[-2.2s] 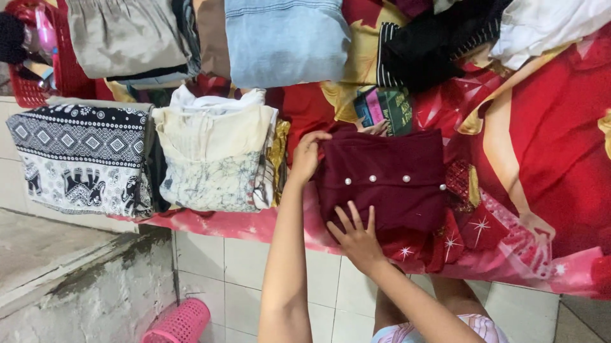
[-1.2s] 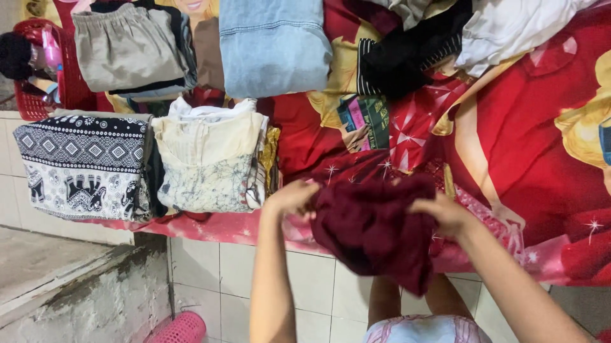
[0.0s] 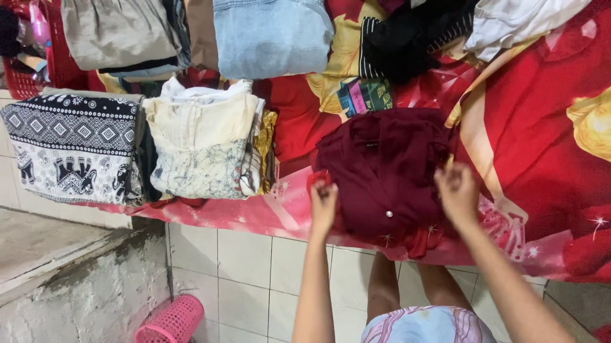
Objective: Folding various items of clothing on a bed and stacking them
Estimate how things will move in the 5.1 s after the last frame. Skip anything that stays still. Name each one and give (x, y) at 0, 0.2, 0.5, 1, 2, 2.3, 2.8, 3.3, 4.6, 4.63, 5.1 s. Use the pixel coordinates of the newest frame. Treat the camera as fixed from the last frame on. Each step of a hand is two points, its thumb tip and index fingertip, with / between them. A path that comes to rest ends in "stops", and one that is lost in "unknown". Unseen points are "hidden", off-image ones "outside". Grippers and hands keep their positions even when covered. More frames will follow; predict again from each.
maroon cardigan with pearl buttons: (385, 172) (385, 172) (387, 176) (388, 175) (388, 170) (390, 167) (387, 166) (388, 167) (381, 266) (373, 269) (241, 218)
left hand: (335, 187)/(327, 182) (360, 225)/(353, 221) (348, 228)/(346, 230) (338, 185)/(320, 174) (334, 147)/(327, 146) (338, 144)/(331, 141) (326, 148)/(316, 150) (342, 151)/(333, 146) (314, 284)/(305, 258) (305, 285)/(297, 259) (189, 211)/(187, 197)
right hand: (436, 174)/(447, 168) (426, 213)/(435, 207) (439, 215)/(449, 210) (443, 171)/(452, 160) (418, 132)/(428, 125) (434, 132)/(439, 126) (432, 122)/(450, 109) (410, 139)/(426, 122) (433, 244)/(417, 219) (422, 244)/(408, 216) (270, 204)/(278, 186)

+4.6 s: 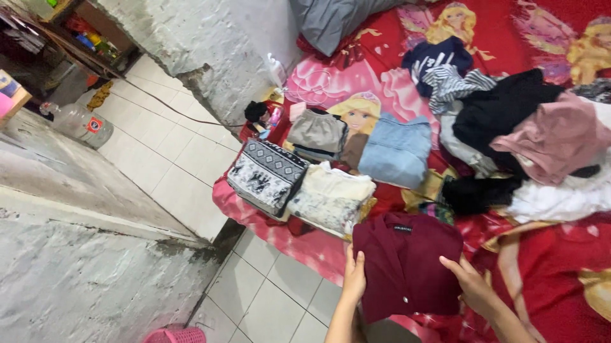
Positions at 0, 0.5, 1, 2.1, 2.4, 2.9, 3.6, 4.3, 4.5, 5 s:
maroon cardigan with pearl buttons: (407, 265) (326, 205) (336, 180) (333, 173) (329, 168) stops
left hand: (361, 249)/(359, 238) (300, 193)/(298, 189) (318, 172)/(318, 169) (304, 179)/(302, 178) (310, 174)/(306, 165) (330, 187)/(327, 171) (364, 216)/(370, 201) (435, 240)/(435, 218) (444, 236)/(441, 214) (449, 199)/(446, 181)
right hand: (445, 261)/(439, 248) (355, 203)/(358, 203) (360, 173)/(364, 172) (344, 212)/(356, 208) (340, 188)/(353, 174) (338, 196)/(352, 177) (411, 238)/(439, 230) (519, 267)/(551, 249) (532, 262)/(562, 243) (496, 217)/(514, 199)

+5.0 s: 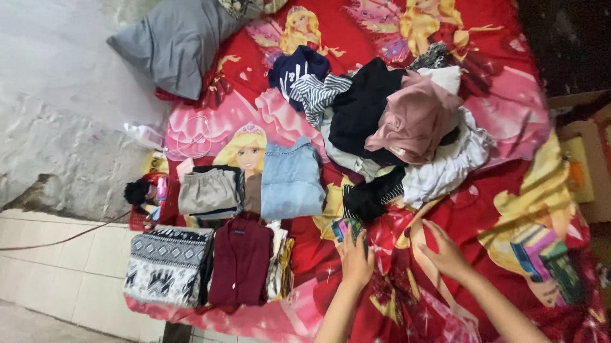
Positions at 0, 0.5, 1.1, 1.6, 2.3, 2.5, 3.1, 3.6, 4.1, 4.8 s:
black sleeveless top: (370, 196) (367, 191) (377, 207) (397, 197) (444, 250) (437, 259) (385, 256) (354, 232) (391, 259) (458, 282)
left hand: (371, 249)/(362, 231) (355, 206)/(349, 193) (337, 203)/(332, 199) (311, 184)/(312, 189) (328, 220)/(329, 201) (337, 254)/(339, 248) (288, 226)/(277, 207) (252, 245)/(246, 238) outside outside
right hand: (419, 246)/(426, 220) (373, 215)/(380, 199) (413, 214)/(416, 210) (472, 190)/(467, 186) (555, 183)/(551, 174) (576, 170)/(569, 164) (566, 149)/(561, 150) (475, 146)/(473, 146) (479, 164)/(474, 160) (564, 221)/(570, 217)

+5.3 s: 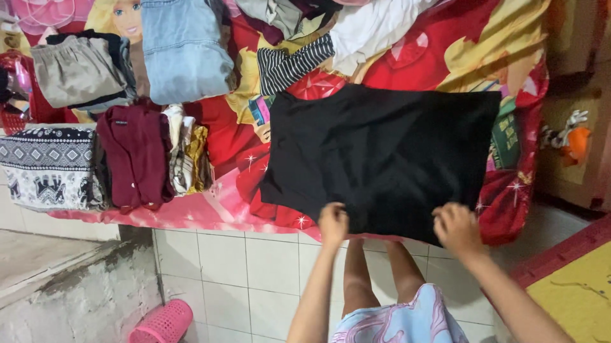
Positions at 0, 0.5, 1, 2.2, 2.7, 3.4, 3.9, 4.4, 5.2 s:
black sleeveless top: (380, 160) (385, 156) (387, 156) (388, 155) (392, 153) (389, 148) (389, 144) (390, 145) (386, 141)
left hand: (342, 213)/(341, 206) (296, 203)/(282, 205) (312, 205)/(302, 205) (313, 204)/(306, 203) (290, 194)/(281, 200) (276, 162)/(254, 165) (328, 179)/(328, 165) (333, 173)/(334, 161) (319, 144)/(317, 139)
right hand: (439, 219)/(440, 209) (411, 235)/(413, 214) (423, 221)/(421, 215) (467, 242)/(461, 237) (479, 238)/(477, 230) (476, 184)/(479, 188) (474, 188)/(488, 184) (479, 186)/(487, 183) (467, 158)/(472, 153)

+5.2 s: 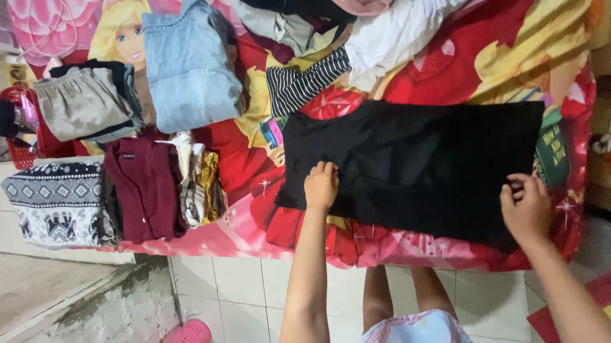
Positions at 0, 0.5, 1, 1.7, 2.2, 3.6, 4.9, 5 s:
black sleeveless top: (412, 169) (418, 166) (416, 167) (413, 180) (416, 194) (399, 192) (405, 192) (408, 192)
left hand: (337, 173)/(335, 168) (302, 135)/(295, 110) (305, 134)/(301, 124) (292, 141)/(286, 132) (289, 169)/(280, 158) (368, 196)/(372, 171) (517, 235)/(517, 226) (519, 238)/(518, 228)
right hand: (508, 187)/(514, 181) (508, 117)/(515, 92) (516, 124)/(520, 110) (543, 158)/(545, 153) (550, 213)/(564, 203) (521, 205)/(537, 199) (525, 180)/(533, 174) (525, 180)/(530, 176)

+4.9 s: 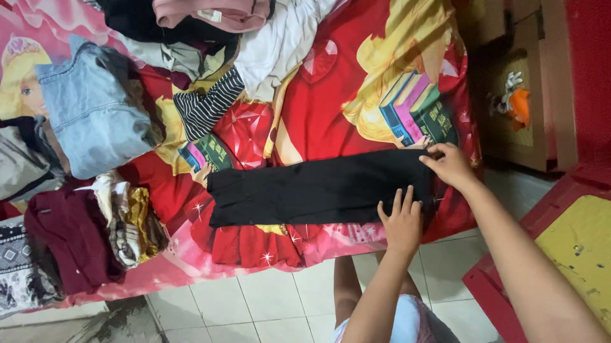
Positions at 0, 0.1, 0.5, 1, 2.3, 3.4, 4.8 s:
black sleeveless top: (320, 191) (321, 190) (306, 198) (302, 200) (293, 200) (280, 204) (263, 208)
left hand: (418, 211)/(418, 202) (418, 213)/(417, 204) (376, 223)/(371, 218) (384, 227)/(355, 225) (356, 227)/(356, 219) (361, 230)/(339, 212) (338, 230)/(311, 216)
right hand: (422, 158)/(429, 151) (421, 157)/(427, 153) (373, 166)/(379, 167) (388, 179)/(368, 167) (350, 180)/(345, 172) (356, 176)/(333, 174) (328, 180)/(302, 181)

